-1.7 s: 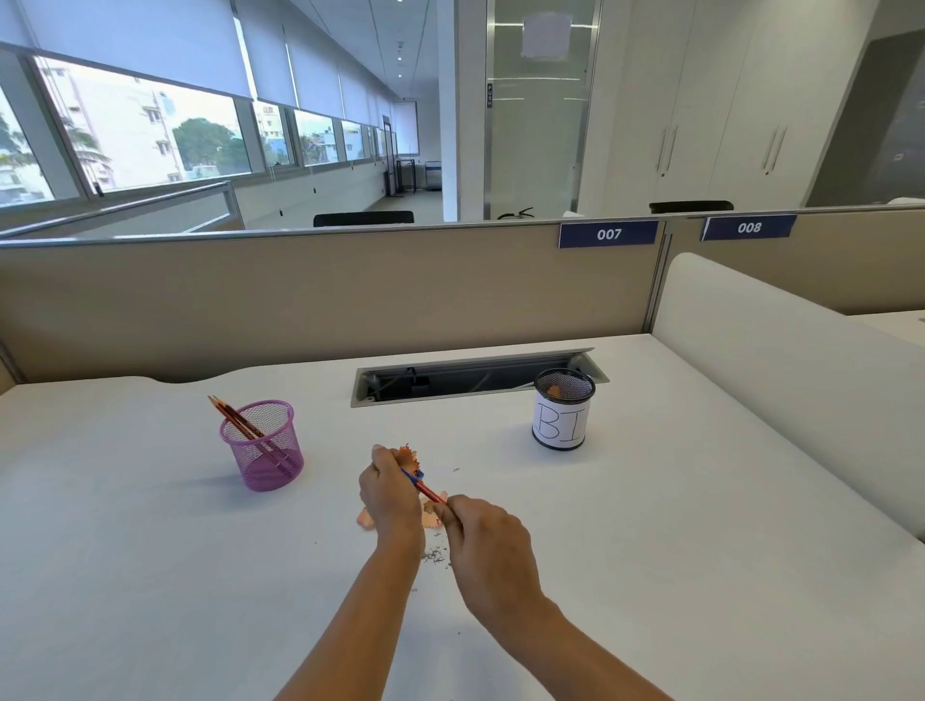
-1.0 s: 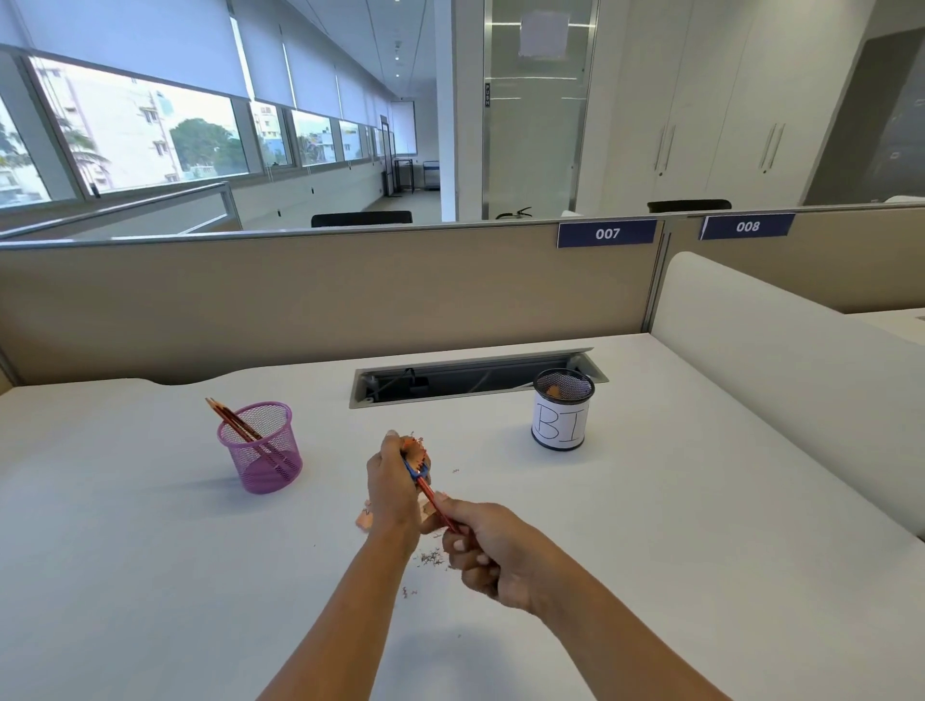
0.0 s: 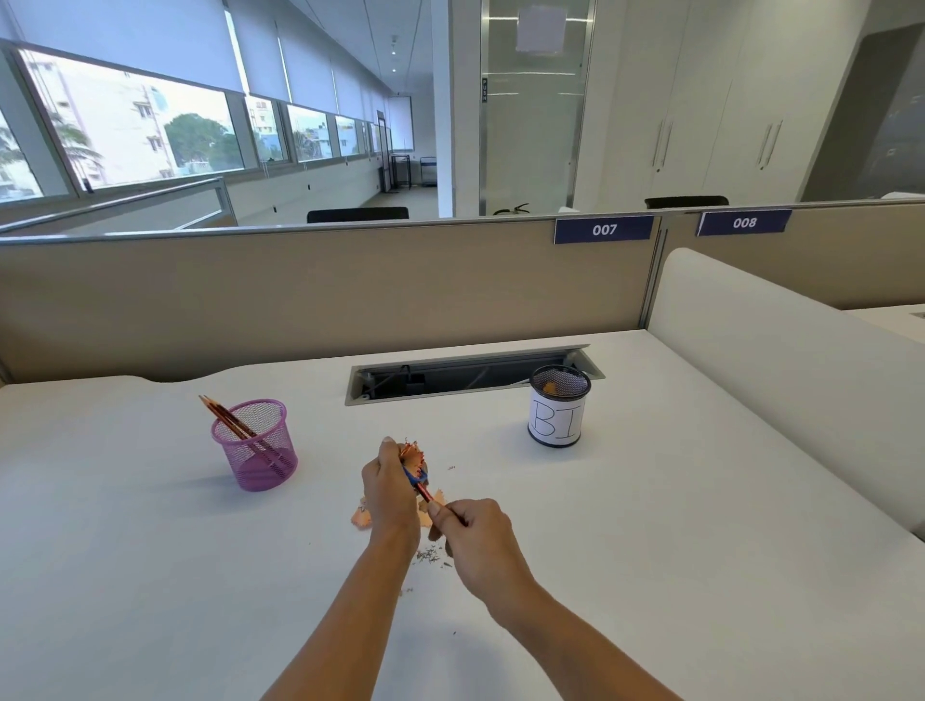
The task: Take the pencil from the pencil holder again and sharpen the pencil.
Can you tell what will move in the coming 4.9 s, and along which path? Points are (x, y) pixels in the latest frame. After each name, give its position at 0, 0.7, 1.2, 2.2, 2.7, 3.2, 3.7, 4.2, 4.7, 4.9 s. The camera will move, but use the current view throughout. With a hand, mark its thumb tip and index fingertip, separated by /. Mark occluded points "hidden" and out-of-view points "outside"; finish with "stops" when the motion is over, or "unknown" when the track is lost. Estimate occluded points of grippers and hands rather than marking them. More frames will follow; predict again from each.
blue pencil sharpener: (415, 477) (419, 478) (422, 481) (424, 480) (431, 481) (438, 480) (431, 480) (398, 492) (409, 526) (411, 536)
red pencil with black end: (441, 509) (443, 532) (457, 542) (456, 543) (462, 548) (468, 551) (468, 558) (475, 555) (481, 545) (482, 547)
left hand: (388, 439)/(415, 458) (410, 442)/(422, 464) (406, 443)/(428, 462) (411, 440)/(430, 462) (418, 438)/(442, 472) (423, 436)/(443, 467) (416, 443)/(445, 469) (368, 457)/(407, 483) (441, 514)/(418, 518) (440, 534)/(421, 526)
right hand: (432, 496)/(433, 544) (429, 504)/(434, 536) (425, 510)/(430, 528) (436, 503)/(435, 525) (443, 508)/(434, 525) (438, 506)/(448, 524) (450, 509)/(431, 545) (448, 518)/(436, 540) (452, 518)/(445, 532) (453, 519)/(446, 535)

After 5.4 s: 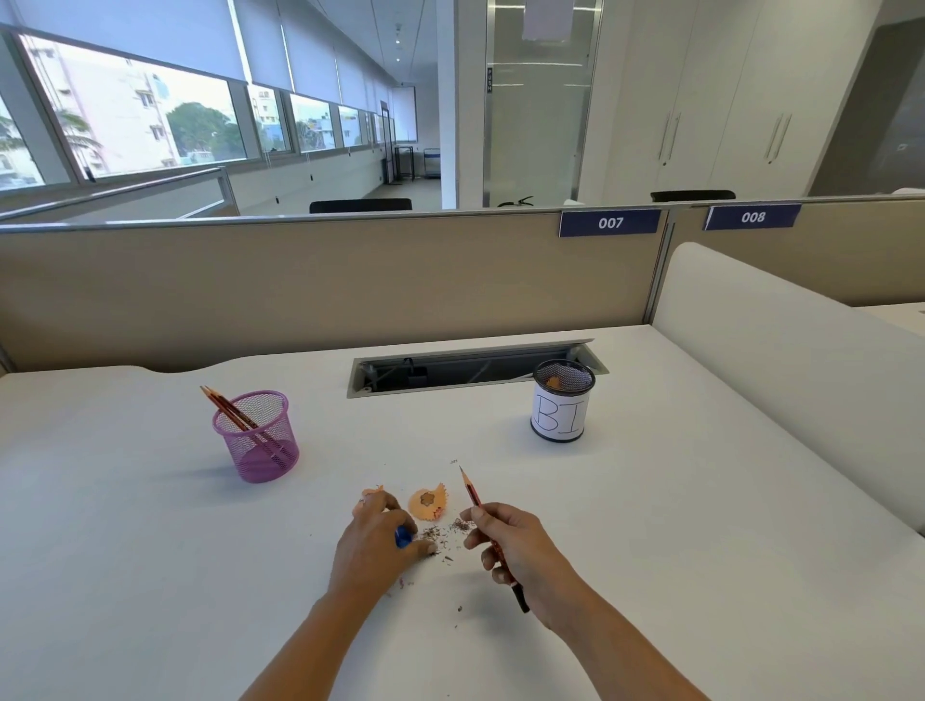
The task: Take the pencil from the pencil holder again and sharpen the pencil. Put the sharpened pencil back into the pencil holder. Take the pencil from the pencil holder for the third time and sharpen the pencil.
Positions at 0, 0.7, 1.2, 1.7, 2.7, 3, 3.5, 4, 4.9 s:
blue pencil sharpener: (403, 536) (400, 508) (402, 525) (350, 510) (322, 508) (325, 508) (323, 506) (331, 508) (416, 498)
red pencil with black end: (493, 539) (489, 530) (476, 509) (356, 428) (239, 417) hidden hidden hidden hidden
red pencil with black end: hidden hidden hidden hidden hidden (241, 424) (211, 369) (391, 425) (452, 507)
left hand: (439, 537)/(420, 525) (415, 508)/(406, 499) (417, 524)/(409, 515) (354, 513)/(352, 504) (321, 503)/(314, 493) (325, 508)/(319, 498) (323, 497)/(318, 490) (328, 507)/(324, 491) (410, 495)/(411, 477)
right hand: (469, 510)/(456, 521) (476, 521)/(471, 530) (462, 499)/(456, 518) (349, 413)/(350, 404) (218, 382)/(224, 380) (196, 396)/(202, 390) (200, 319)/(195, 321) (353, 419)/(362, 420) (433, 511)/(446, 513)

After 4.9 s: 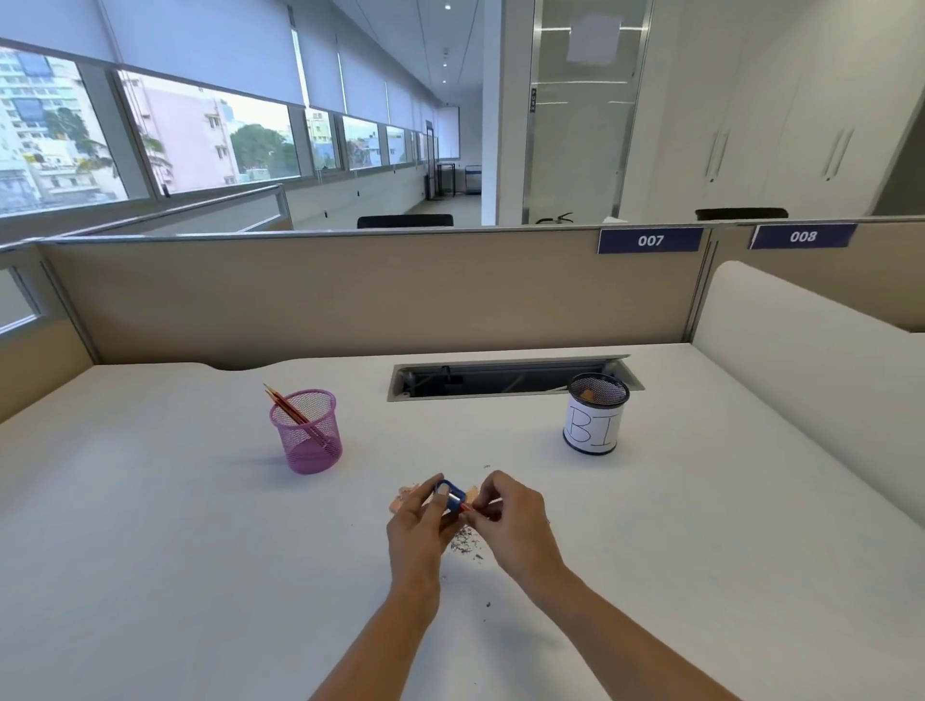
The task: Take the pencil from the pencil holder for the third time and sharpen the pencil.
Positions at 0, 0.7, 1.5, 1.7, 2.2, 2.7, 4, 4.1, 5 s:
blue pencil sharpener: (451, 496) (443, 481) (443, 465) (438, 468) (448, 462) (438, 466) (440, 476) (445, 475) (442, 460)
left hand: (445, 492)/(447, 476) (436, 468)/(437, 460) (438, 450)/(442, 443) (438, 453)/(430, 455) (436, 446)/(448, 437) (440, 449)/(433, 454) (439, 454)/(439, 466) (443, 456)/(443, 461) (442, 444)/(434, 448)
right hand: (466, 508)/(479, 510) (482, 543)/(487, 550) (469, 509)/(470, 520) (487, 507)/(492, 526) (477, 494)/(470, 519) (479, 497)/(482, 496) (482, 553)/(489, 537) (481, 532)/(484, 515) (475, 490)/(473, 496)

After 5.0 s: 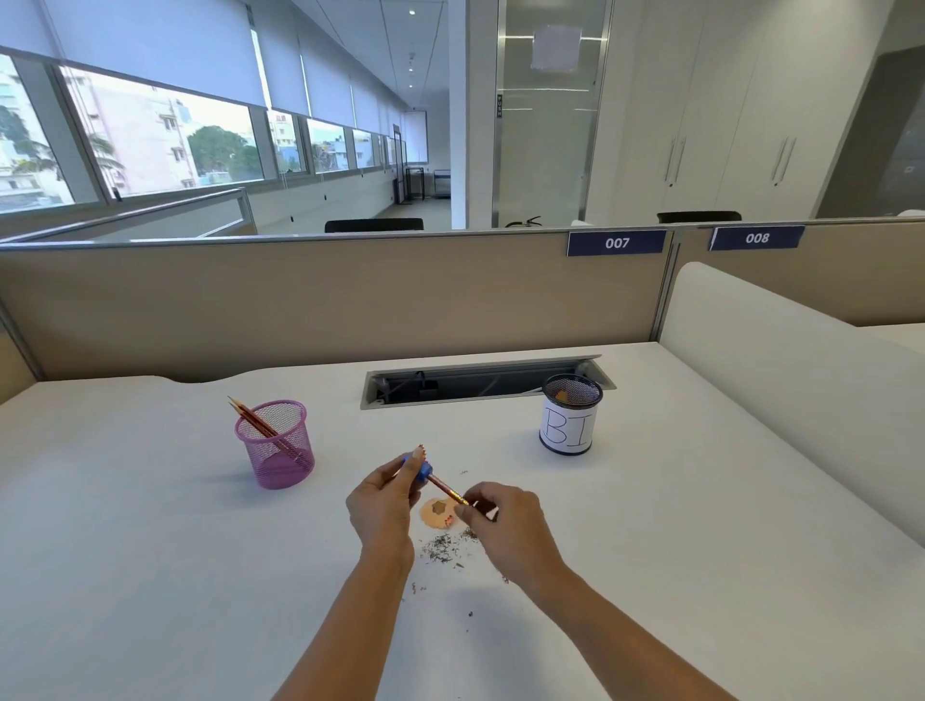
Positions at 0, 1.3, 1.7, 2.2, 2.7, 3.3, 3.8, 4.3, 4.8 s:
left hand: (419, 452)/(410, 456) (414, 451)/(409, 449) (413, 452)/(413, 447) (423, 452)/(432, 443) (418, 453)/(416, 467) (420, 455)/(427, 444) (420, 453)/(416, 456) (427, 458)/(423, 454) (432, 459)/(435, 451)
right hand: (454, 498)/(452, 503) (457, 494)/(463, 501) (461, 488)/(464, 514) (457, 496)/(452, 516) (469, 547)/(470, 524) (457, 498)/(452, 521) (463, 506)/(469, 500) (462, 495)/(460, 522) (453, 507)/(452, 522)

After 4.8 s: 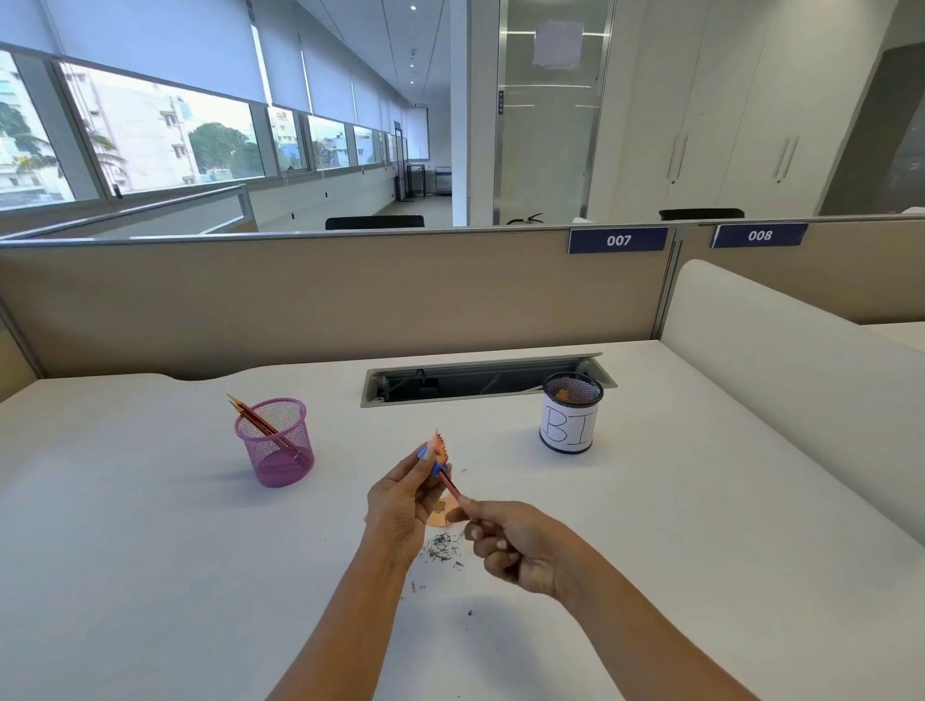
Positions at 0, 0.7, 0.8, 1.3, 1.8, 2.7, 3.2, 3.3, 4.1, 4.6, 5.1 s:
red pencil with black end: (464, 504) (464, 497) (464, 496) (474, 507) (468, 496) (476, 498) (469, 492) (465, 488) (466, 486) (462, 488) (479, 505)
left hand: (431, 457)/(435, 449) (429, 456)/(424, 454) (429, 455)/(427, 445) (430, 449)/(428, 444) (421, 447)/(414, 457) (425, 442)/(414, 452) (427, 441)/(422, 442) (424, 442)/(425, 432) (425, 440)/(412, 457) (430, 446)/(431, 437) (429, 446)/(433, 434)
right hand: (453, 506)/(451, 521) (462, 485)/(464, 511) (462, 486)/(458, 523) (450, 505)/(451, 513) (459, 504)/(468, 518) (458, 495)/(466, 493) (459, 478)/(462, 508) (458, 475)/(456, 512) (463, 520)/(470, 513) (459, 479)/(455, 513) (446, 507)/(454, 498)

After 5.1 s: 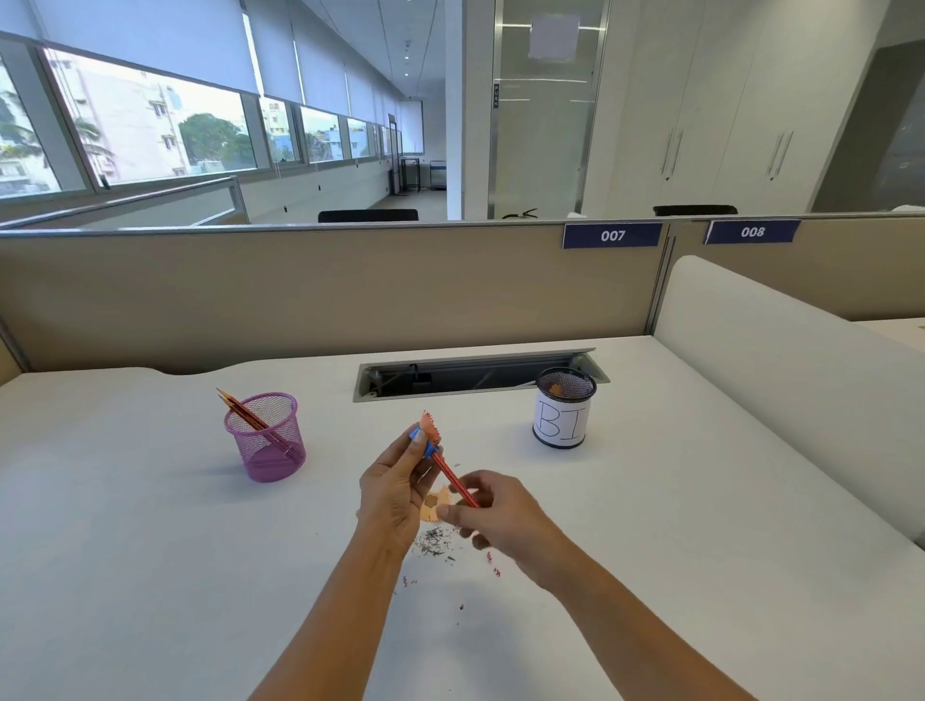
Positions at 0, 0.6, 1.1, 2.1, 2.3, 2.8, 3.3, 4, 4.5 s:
blue pencil sharpener: (426, 445) (424, 449) (428, 449) (435, 446) (434, 454) (432, 459) (426, 459) (430, 467) (437, 470)
red pencil with black end: (471, 500) (466, 484) (459, 503) (461, 486) (462, 501) (461, 515) (462, 493) (463, 517) (475, 526)
left hand: (421, 441)/(426, 429) (425, 441)/(418, 435) (421, 444)/(432, 437) (431, 443)/(430, 425) (428, 449)/(435, 435) (419, 454)/(431, 437) (418, 457)/(419, 432) (429, 469)/(437, 448) (434, 470)/(443, 452)
right hand: (438, 502)/(446, 493) (461, 466)/(465, 489) (449, 481)/(444, 504) (459, 472)/(449, 508) (454, 481)/(453, 504) (447, 483)/(435, 508) (455, 479)/(456, 511) (449, 496)/(451, 513) (442, 502)/(454, 506)

